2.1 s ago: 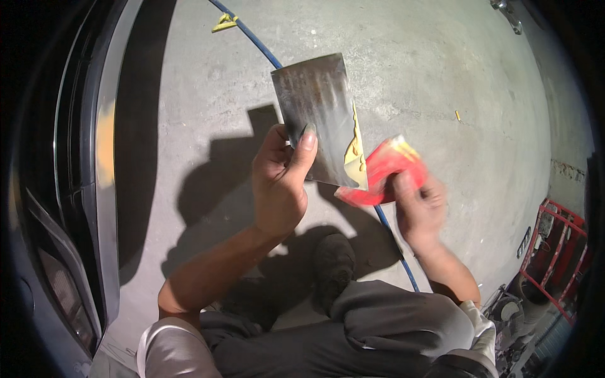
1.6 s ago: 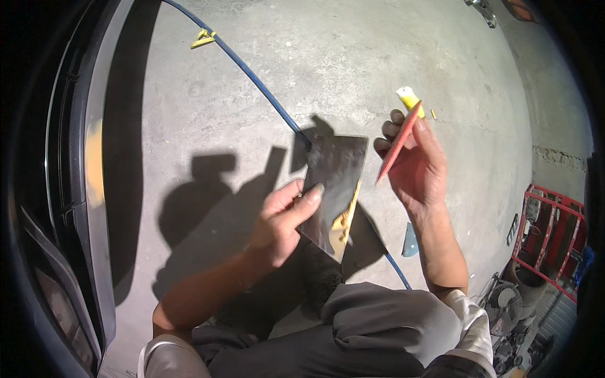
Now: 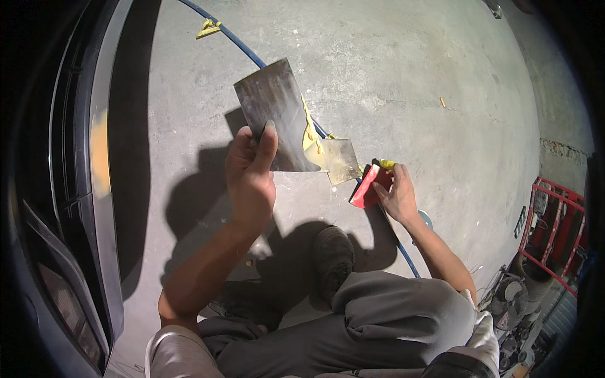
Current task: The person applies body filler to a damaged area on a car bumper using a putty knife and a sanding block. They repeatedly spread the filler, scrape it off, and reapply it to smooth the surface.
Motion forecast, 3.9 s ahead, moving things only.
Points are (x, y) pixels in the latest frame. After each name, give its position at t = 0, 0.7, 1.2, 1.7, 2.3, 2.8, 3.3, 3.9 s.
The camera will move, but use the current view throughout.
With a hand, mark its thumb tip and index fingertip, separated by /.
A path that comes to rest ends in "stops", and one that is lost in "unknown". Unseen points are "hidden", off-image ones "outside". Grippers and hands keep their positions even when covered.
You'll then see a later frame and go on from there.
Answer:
rectangular steel scraper: (281, 118) (332, 166) (320, 168) (304, 156) (313, 172) (304, 146) (310, 147) (269, 139)
beige putty spreader: (340, 161) (394, 143) (368, 135) (331, 197) (346, 160) (368, 181) (348, 200) (314, 208)
left hand: (269, 131)/(272, 141) (314, 171)/(326, 161) (300, 170)/(312, 159) (289, 156)/(295, 148) (296, 166)/(305, 155) (284, 151)/(293, 134) (287, 150)/(301, 140) (268, 139)/(281, 140)
right hand: (375, 177)/(385, 166) (398, 123)/(382, 113) (363, 141)/(376, 124) (331, 201)/(344, 166) (346, 161)/(362, 122) (363, 170)/(376, 128) (345, 191)/(363, 137) (322, 205)/(330, 149)

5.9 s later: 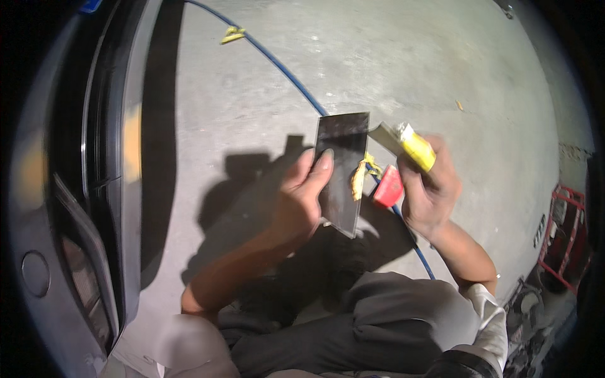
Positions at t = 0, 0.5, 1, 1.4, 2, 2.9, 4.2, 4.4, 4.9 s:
rectangular steel scraper: (341, 170) (302, 130) (297, 131) (290, 139) (328, 158) (322, 155) (331, 156) (334, 156) (314, 153)
beige putty spreader: (389, 140) (351, 197) (338, 205) (364, 179) (369, 139) (360, 160) (398, 152) (373, 169) (349, 238)
left hand: (331, 181)/(322, 151) (286, 140)/(287, 125) (280, 142)/(285, 127) (276, 141)/(280, 133) (318, 157)/(320, 138) (305, 146)/(321, 138) (317, 159)/(314, 130) (320, 161)/(315, 130) (300, 145)/(316, 133)
right hand: (398, 171)/(396, 155) (366, 203)/(362, 192) (357, 204)/(350, 195) (367, 197)/(357, 184) (370, 141)/(382, 123) (367, 202)/(359, 187) (387, 154)/(403, 115) (364, 173)/(388, 123) (339, 213)/(363, 154)

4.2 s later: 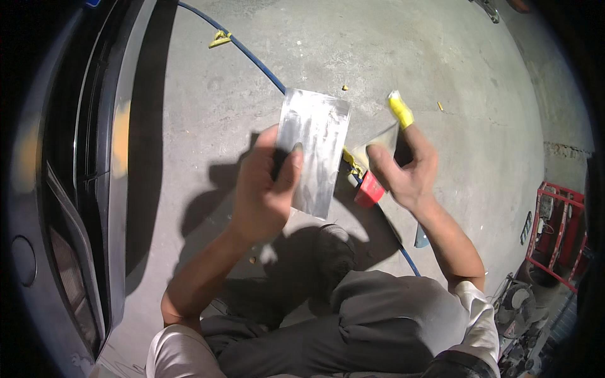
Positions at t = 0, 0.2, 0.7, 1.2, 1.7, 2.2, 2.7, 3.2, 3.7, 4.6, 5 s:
rectangular steel scraper: (312, 151) (315, 151) (295, 148) (311, 188) (265, 118) (256, 121) (270, 132) (261, 125) (277, 123) (283, 145) (312, 179)
beige putty spreader: (378, 148) (353, 164) (330, 228) (341, 116) (354, 128) (320, 180) (348, 140) (350, 148) (326, 182) (341, 198) (367, 171)
left hand: (298, 153)/(295, 126) (301, 156)/(296, 126) (282, 140)/(297, 130) (308, 165)/(325, 162) (251, 115)/(261, 111) (264, 131)/(254, 125) (269, 131)/(263, 122) (272, 134)/(267, 133) (283, 145)/(285, 121) (286, 143)/(287, 131) (309, 184)/(318, 160)
right hand: (366, 150)/(382, 113) (344, 169)/(366, 119) (320, 204)/(342, 146) (346, 121)/(351, 95) (368, 133)/(355, 124) (326, 188)/(323, 186) (340, 168)/(334, 180) (345, 170)/(337, 181) (347, 166)/(342, 171) (332, 196)/(326, 154) (353, 157)/(341, 138)

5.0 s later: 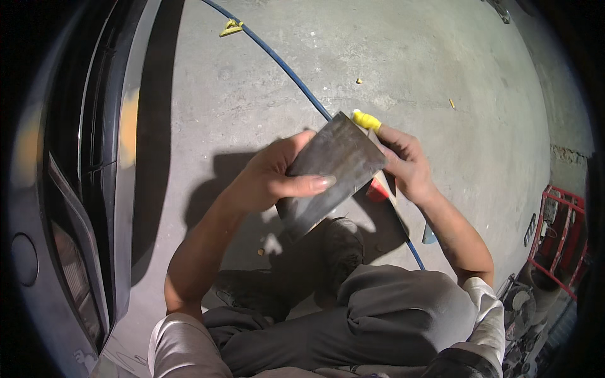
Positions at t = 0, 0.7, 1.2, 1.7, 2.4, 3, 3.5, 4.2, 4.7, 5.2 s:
rectangular steel scraper: (331, 172) (319, 135) (335, 164) (288, 118) (287, 119) (321, 134) (329, 129) (340, 142) (375, 152) (383, 148)
beige putty spreader: (384, 165) (343, 194) (394, 105) (332, 168) (346, 154) (364, 153) (373, 155) (377, 152) (388, 161) (401, 158)
left hand: (329, 178)/(336, 152) (314, 133)/(308, 110) (324, 151)/(311, 108) (282, 110)/(299, 108) (286, 114)/(272, 89) (313, 124)/(307, 98) (324, 126)/(317, 100) (333, 145)/(321, 120) (378, 178)/(371, 138) (388, 176)/(378, 139)
right hand: (371, 151)/(358, 131) (336, 196)/(353, 146) (386, 104)/(398, 100) (337, 174)/(341, 126) (362, 164)/(350, 147) (366, 143)/(360, 124) (374, 128)/(371, 113) (384, 133)/(367, 129) (395, 148)/(383, 142) (412, 149)/(400, 144)

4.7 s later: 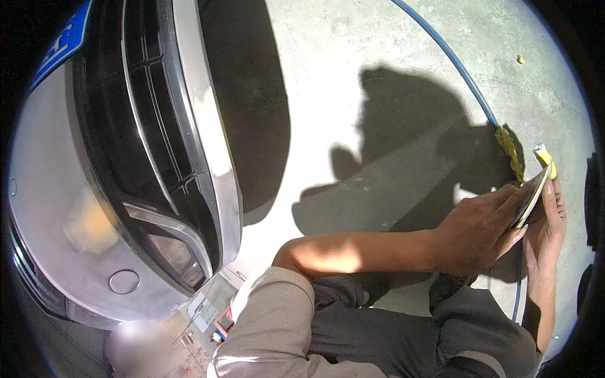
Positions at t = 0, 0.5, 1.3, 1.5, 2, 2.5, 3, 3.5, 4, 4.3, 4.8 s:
rectangular steel scraper: (527, 197) (537, 190) (513, 175) (483, 167) (425, 185) (421, 185) (428, 187) (432, 196) (400, 137) (389, 244) hidden
beige putty spreader: (536, 196) (550, 187) (528, 172) (544, 105) (229, 50) (226, 63) (227, 65) (257, 83) (454, 161) (481, 317) hidden
left hand: (517, 232)/(528, 175) (528, 230)/(536, 175) (507, 217)/(507, 192) (468, 192)/(466, 169) (418, 198)/(417, 185) (414, 197)/(411, 189) (421, 198)/(419, 185) (421, 192)/(419, 178) (383, 139)/(389, 103) (371, 260)/(380, 201) unknown
right hand: (549, 184)/(538, 164) (563, 184)/(553, 165) (544, 156)/(535, 136) (549, 80)/(559, 74) (215, 70)/(232, 31) (216, 78)/(233, 41) (221, 80)/(229, 43) (255, 103)/(252, 57) (466, 209)/(455, 181) (471, 341)/(475, 317) unknown

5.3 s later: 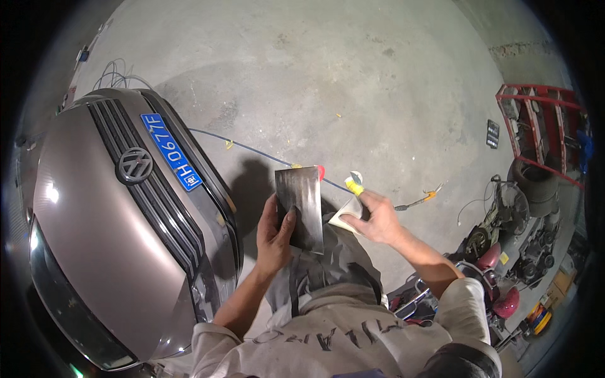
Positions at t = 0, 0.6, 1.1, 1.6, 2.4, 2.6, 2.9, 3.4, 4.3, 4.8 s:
rectangular steel scraper: (300, 208) (167, 41) outside outside (109, 39) (126, 53) (96, 31) (86, 28) (98, 28) (106, 23)
beige putty spreader: (348, 215) (222, 22) outside hidden hidden hidden hidden hidden (115, 9) (127, 2)
small white hardener tube: hidden hidden hidden (102, 26) (102, 26) (102, 26) (102, 26) (102, 26) (108, 15) (122, 7)
left hand: (296, 214)/(289, 190) (157, 45)/(168, 29) outside outside (113, 32)/(113, 38) (129, 46)/(129, 54) (99, 26)/(100, 29) (88, 22)/(88, 26) (103, 25)/(99, 29) (111, 22)/(107, 25)
right hand: (345, 211)/(352, 187) (232, 48)/(222, 36) outside unknown

